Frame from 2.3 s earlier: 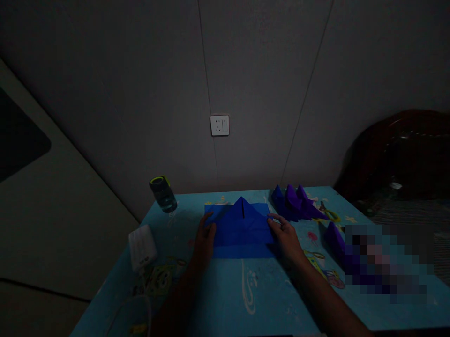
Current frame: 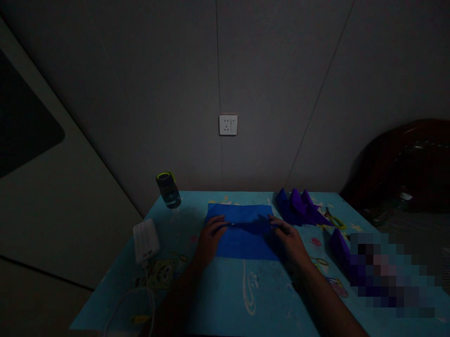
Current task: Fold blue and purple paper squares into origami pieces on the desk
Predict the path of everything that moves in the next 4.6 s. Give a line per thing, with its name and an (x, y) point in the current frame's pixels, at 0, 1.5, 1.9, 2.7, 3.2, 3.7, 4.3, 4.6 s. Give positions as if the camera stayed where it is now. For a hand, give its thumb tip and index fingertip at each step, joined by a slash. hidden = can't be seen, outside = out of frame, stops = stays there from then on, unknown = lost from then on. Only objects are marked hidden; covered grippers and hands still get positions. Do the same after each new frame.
dark blue origami paper boat: (250, 226) (251, 221) (249, 220) (244, 231) (241, 242) (240, 238) (241, 245) (242, 245)
left hand: (225, 227)/(229, 223) (223, 225)/(227, 218) (226, 226)/(229, 227) (223, 233)/(225, 228) (223, 242)/(220, 243) (225, 246)/(224, 236) (225, 248)/(224, 239) (228, 250)/(228, 242)
right hand: (271, 226)/(270, 225) (268, 226)/(265, 228) (271, 224)/(266, 230) (268, 240)/(262, 229) (264, 247)/(266, 245) (260, 247)/(260, 233) (264, 250)/(260, 237) (265, 247)/(263, 234)

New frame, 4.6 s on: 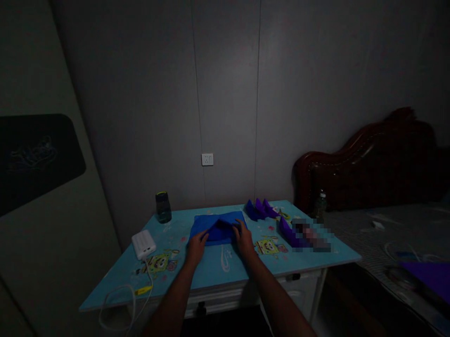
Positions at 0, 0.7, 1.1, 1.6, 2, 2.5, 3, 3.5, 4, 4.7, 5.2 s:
dark blue origami paper boat: (219, 229) (213, 223) (213, 224) (214, 227) (213, 225) (213, 227) (213, 230) (217, 231) (217, 234) (219, 233) (219, 229)
left hand: (210, 234)/(210, 230) (210, 226)/(213, 225) (210, 226)/(211, 222) (211, 226)/(209, 222) (208, 226)/(207, 222) (210, 232)/(203, 222) (206, 232)/(207, 226) (213, 234)/(212, 229) (210, 232)/(207, 226) (216, 239)/(212, 225) (217, 235)/(217, 235)
right hand: (234, 227)/(233, 220) (217, 239)/(211, 229) (222, 230)/(222, 223) (223, 228)/(222, 230) (224, 228)/(223, 221) (225, 232)/(222, 226) (223, 232)/(221, 227) (226, 228)/(225, 230) (226, 227)/(228, 224) stops

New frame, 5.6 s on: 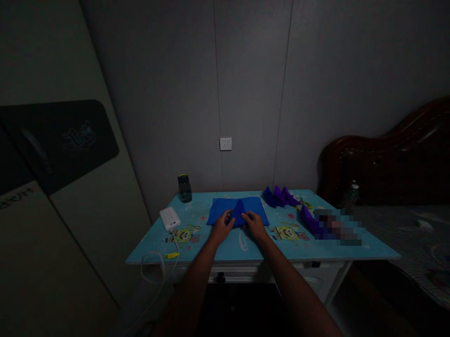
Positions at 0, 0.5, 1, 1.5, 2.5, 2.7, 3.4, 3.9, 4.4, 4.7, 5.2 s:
dark blue origami paper boat: (238, 214) (234, 213) (232, 214) (231, 216) (237, 217) (237, 217) (237, 219) (237, 222) stops
right hand: (242, 214)/(243, 220) (244, 212)/(238, 217) (240, 217)/(236, 219) (239, 219)/(235, 212) (240, 217)/(240, 207) (240, 217)/(240, 208) (241, 215)/(241, 212) (239, 216)/(238, 217) (237, 218)/(236, 219) (238, 219)/(237, 224) (241, 214)/(239, 218)

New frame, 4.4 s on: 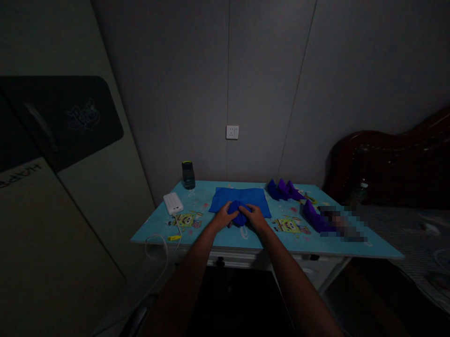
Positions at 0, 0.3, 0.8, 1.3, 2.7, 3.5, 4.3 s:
dark blue origami paper boat: (239, 213) (239, 215) (239, 214) (240, 207) (240, 204) (235, 205) (231, 206)
left hand: (240, 211)/(237, 205) (240, 212)/(238, 206) (239, 209)/(237, 208) (231, 203)/(228, 200) (231, 203)/(230, 198) (237, 208)/(236, 205) (233, 204)/(233, 208)
right hand: (240, 207)/(238, 208) (240, 208)/(239, 213) (244, 203)/(241, 207) (252, 199)/(248, 200) (241, 207)/(240, 204) (240, 207)/(241, 209) (239, 208)/(238, 212)

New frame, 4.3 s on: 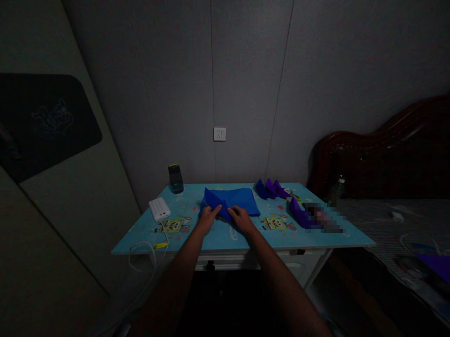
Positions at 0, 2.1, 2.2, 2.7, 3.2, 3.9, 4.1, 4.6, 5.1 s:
dark blue origami paper boat: (220, 208) (223, 206) (223, 206) (225, 199) (215, 203) (227, 213) (226, 213) (222, 206) (221, 200)
left hand: (222, 206)/(222, 210) (212, 201)/(215, 207) (213, 201)/(215, 208) (217, 201)/(215, 198) (217, 202)/(217, 201) (231, 216)/(230, 212) (231, 215)/(230, 211) (223, 206)/(225, 204) (217, 202)/(221, 206)
right hand: (228, 209)/(227, 213) (236, 202)/(236, 220) (236, 202)/(237, 218) (235, 203)/(232, 213) (230, 216)/(224, 204) (230, 212)/(227, 211) (230, 212)/(227, 211) (231, 207)/(230, 201) (225, 217)/(224, 215)

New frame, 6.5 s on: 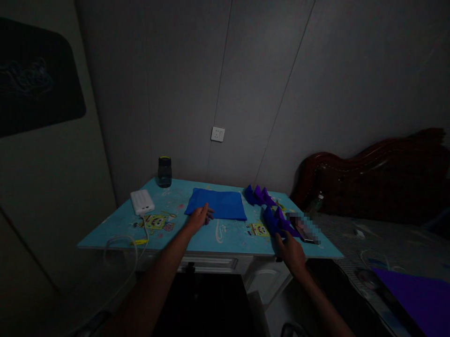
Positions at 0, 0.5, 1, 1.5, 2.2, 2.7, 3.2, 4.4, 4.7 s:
left hand: (209, 203)/(214, 213) (208, 202)/(214, 212) (199, 200)/(202, 203) (198, 207)/(193, 203) (197, 202)/(195, 200) (196, 202)/(196, 201) (201, 210)/(202, 206) (196, 204)/(196, 199) (200, 204)/(199, 197)
right hand: (277, 235)/(281, 232) (245, 220)/(247, 220) (236, 212)/(245, 214) (237, 213)/(243, 217) (245, 211)/(245, 208) (250, 207)/(250, 201) unknown

